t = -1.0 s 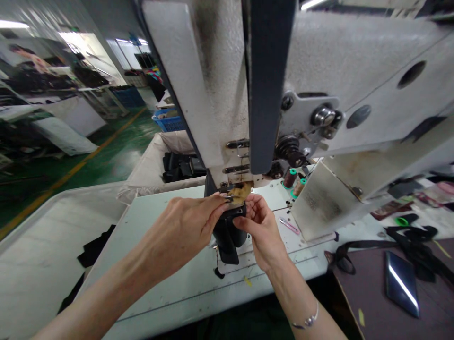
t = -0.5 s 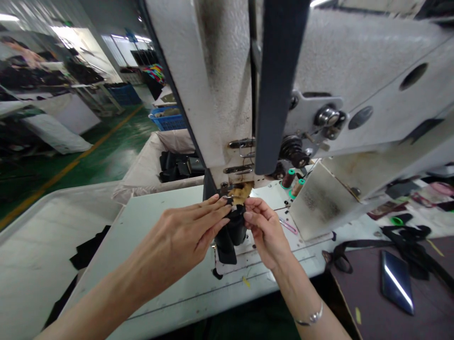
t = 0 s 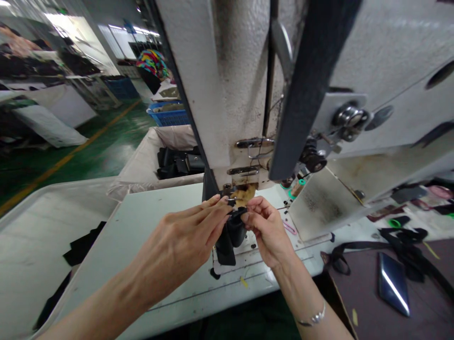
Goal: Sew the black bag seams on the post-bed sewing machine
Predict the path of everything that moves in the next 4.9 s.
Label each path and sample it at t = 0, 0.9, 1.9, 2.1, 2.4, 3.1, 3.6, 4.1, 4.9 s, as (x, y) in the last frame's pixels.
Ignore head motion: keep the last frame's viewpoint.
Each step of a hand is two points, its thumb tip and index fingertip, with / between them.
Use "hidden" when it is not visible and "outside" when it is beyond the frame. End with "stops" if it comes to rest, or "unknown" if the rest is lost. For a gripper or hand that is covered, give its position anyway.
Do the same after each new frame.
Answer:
black bag with handle: (228, 232) (229, 231) (230, 223) (231, 226) (228, 226) (225, 229) (226, 224) (222, 225) (230, 236)
left hand: (224, 220)/(233, 209) (219, 222)/(235, 209) (235, 226)/(237, 216) (239, 226)/(237, 217) (236, 221)/(237, 221) (237, 223)/(240, 216) (236, 218)/(239, 220) (230, 216)/(233, 206) (206, 230)/(240, 219)

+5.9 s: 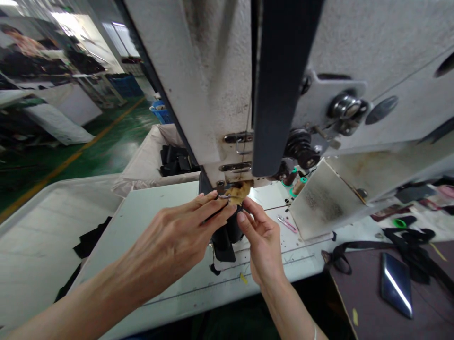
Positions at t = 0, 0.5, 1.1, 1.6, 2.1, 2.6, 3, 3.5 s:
black bag with handle: (226, 234) (228, 237) (215, 221) (209, 214) (191, 218) (183, 224) (181, 227) (169, 231)
left hand: (207, 223)/(234, 212) (224, 223)/(234, 208) (207, 217)/(228, 194) (212, 214)/(224, 197) (207, 223)/(221, 197) (206, 231)/(224, 206) (207, 231)/(226, 205) (211, 230)/(228, 203)
right hand: (240, 214)/(243, 197) (242, 212)/(242, 195) (221, 207)/(237, 191) (225, 208)/(232, 193) (227, 211)/(227, 193) (240, 228)/(243, 211) (240, 225)/(240, 209) (240, 227)/(245, 208)

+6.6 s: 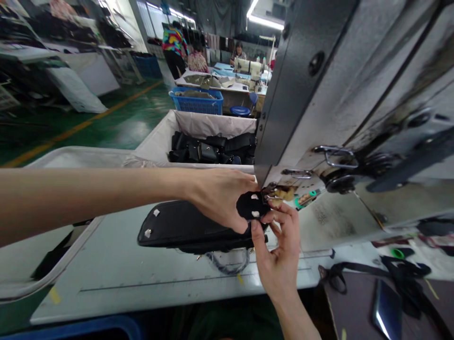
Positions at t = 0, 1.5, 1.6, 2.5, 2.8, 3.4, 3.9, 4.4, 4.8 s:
black bag with handle: (197, 227) (203, 209) (203, 210) (201, 220) (200, 218) stops
right hand: (258, 226)/(263, 223) (265, 227)/(267, 220) (264, 228)/(269, 221) (269, 228)/(262, 214) (273, 222)/(260, 215) (275, 210)/(265, 224) (273, 209)/(267, 220) (276, 211)/(267, 219) (263, 233)/(271, 214)

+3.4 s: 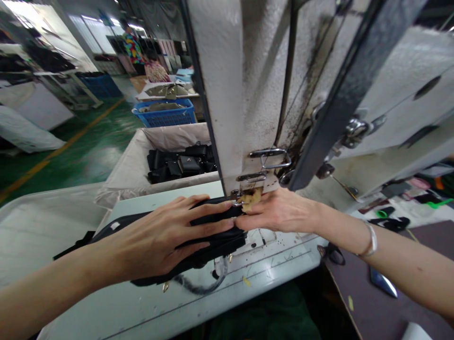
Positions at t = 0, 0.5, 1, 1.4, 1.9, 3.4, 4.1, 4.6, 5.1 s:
left hand: (202, 238)/(233, 225) (204, 238)/(232, 227) (204, 238)/(233, 226) (206, 239)/(233, 224) (204, 239)/(233, 226) (201, 236)/(235, 233) (201, 234)/(236, 231) (197, 229)/(236, 230) (197, 230)/(239, 229)
right hand: (254, 212)/(248, 228) (251, 212)/(249, 224) (256, 213)/(250, 222) (246, 238)/(252, 216) (245, 231)/(251, 219) (242, 222)/(255, 227) (242, 228)/(257, 233) (248, 221)/(252, 222) (246, 219)/(254, 220)

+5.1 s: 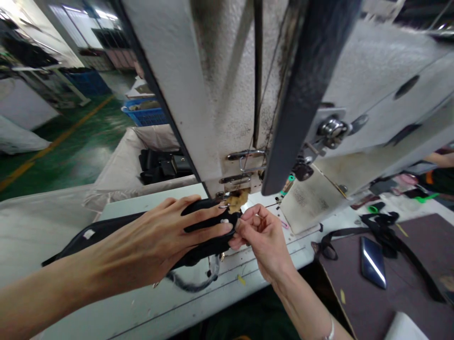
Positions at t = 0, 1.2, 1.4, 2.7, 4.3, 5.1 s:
black bag with handle: (156, 240) (158, 235) (159, 234) (158, 243) (159, 253) (162, 249)
left hand: (186, 234)/(228, 231) (191, 224)/(235, 222) (194, 224)/(234, 221) (196, 227)/(228, 219) (213, 221)/(226, 197) unknown
right hand: (235, 221)/(245, 221) (237, 230)/(237, 216) (238, 227)/(237, 214) (234, 224)/(236, 212) (223, 225)/(241, 196) (219, 226)/(242, 199)

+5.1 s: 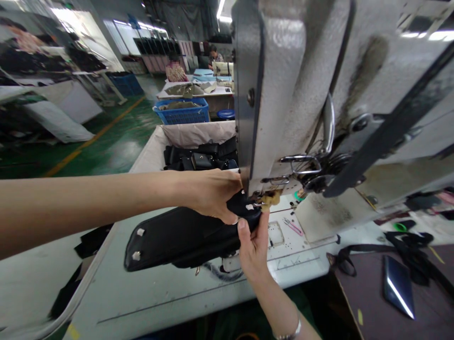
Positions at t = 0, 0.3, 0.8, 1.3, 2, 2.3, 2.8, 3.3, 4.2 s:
black bag with handle: (192, 236) (195, 237) (195, 229) (191, 222) (191, 227) (189, 231) (191, 251) (214, 268) (259, 272)
right hand: (242, 222)/(263, 199) (241, 221)/(261, 198) (237, 222)/(261, 197) (250, 215)/(257, 195) (253, 220)/(262, 206) (254, 221)/(262, 206) (258, 219)/(261, 204) (261, 221)/(263, 204) (270, 221)/(264, 204)

